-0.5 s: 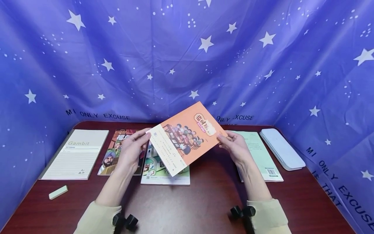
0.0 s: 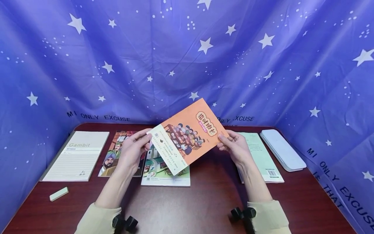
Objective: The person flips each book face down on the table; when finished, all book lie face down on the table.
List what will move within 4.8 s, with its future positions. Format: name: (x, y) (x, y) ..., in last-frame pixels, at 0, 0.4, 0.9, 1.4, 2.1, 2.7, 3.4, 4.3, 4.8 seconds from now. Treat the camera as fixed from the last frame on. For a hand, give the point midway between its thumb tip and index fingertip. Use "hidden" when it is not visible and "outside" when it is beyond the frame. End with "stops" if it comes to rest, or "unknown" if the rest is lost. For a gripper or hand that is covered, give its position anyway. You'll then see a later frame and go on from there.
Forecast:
orange paperback book: (188, 137) (189, 134) (188, 130) (189, 129) (187, 135) (189, 137) (189, 136) (187, 136) (190, 138)
left hand: (153, 132) (152, 131) (150, 129) (150, 129) (150, 129) (151, 129) (153, 131) (153, 133) (159, 138)
right hand: (222, 134) (222, 133) (223, 131) (225, 129) (223, 130) (225, 126) (228, 127) (219, 130) (220, 131)

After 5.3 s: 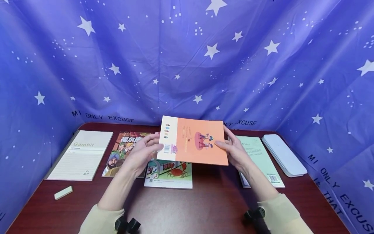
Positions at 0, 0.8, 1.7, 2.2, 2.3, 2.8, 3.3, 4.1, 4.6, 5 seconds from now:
orange paperback book: (193, 140) (195, 145) (199, 152) (204, 153) (206, 153) (211, 157) (214, 158) stops
left hand: (164, 140) (168, 137) (175, 148) (181, 160) (183, 164) (194, 174) (202, 178) stops
right hand: (221, 133) (219, 137) (219, 135) (222, 130) (223, 129) (219, 132) (216, 136) (215, 140) stops

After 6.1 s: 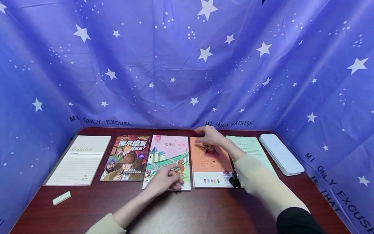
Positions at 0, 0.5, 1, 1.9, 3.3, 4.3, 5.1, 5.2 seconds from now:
left hand: (183, 172) (161, 172) (146, 176) (142, 181) (143, 184) (148, 185) (141, 151) (141, 146)
right hand: (197, 136) (181, 141) (180, 148) (178, 147) (179, 150) (180, 143) (196, 138) (199, 138)

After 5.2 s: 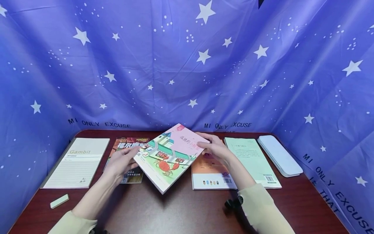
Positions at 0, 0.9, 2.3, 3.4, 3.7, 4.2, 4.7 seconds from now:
pink book with crab cover: (171, 157) (181, 146) (184, 142) (186, 137) (186, 135) (187, 133) (188, 131)
left hand: (140, 148) (149, 137) (152, 134) (151, 133) (151, 133) (151, 132) (150, 129)
right hand: (198, 139) (214, 140) (220, 139) (219, 137) (220, 137) (220, 136) (224, 135)

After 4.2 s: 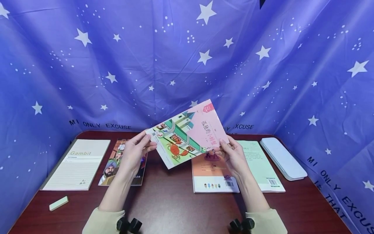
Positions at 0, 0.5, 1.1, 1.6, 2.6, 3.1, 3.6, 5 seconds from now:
pink book with crab cover: (188, 135) (188, 132) (188, 134) (187, 136) (188, 141) (189, 143) (190, 142) (187, 146)
left hand: (152, 133) (150, 130) (152, 132) (152, 132) (153, 135) (153, 135) (154, 133) (157, 139)
right hand: (222, 138) (226, 137) (228, 134) (228, 134) (228, 134) (229, 132) (228, 133) (217, 141)

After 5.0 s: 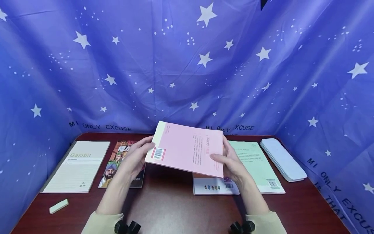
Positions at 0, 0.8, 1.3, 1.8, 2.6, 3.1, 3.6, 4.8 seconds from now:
pink book with crab cover: (187, 148) (187, 149) (181, 148) (178, 153) (175, 158) (172, 162) (170, 164) (169, 167)
left hand: (157, 141) (158, 143) (153, 141) (147, 145) (146, 156) (148, 170) (148, 180) (149, 182)
right hand: (218, 143) (217, 140) (212, 140) (208, 144) (200, 142) (193, 140) (184, 142) (177, 148)

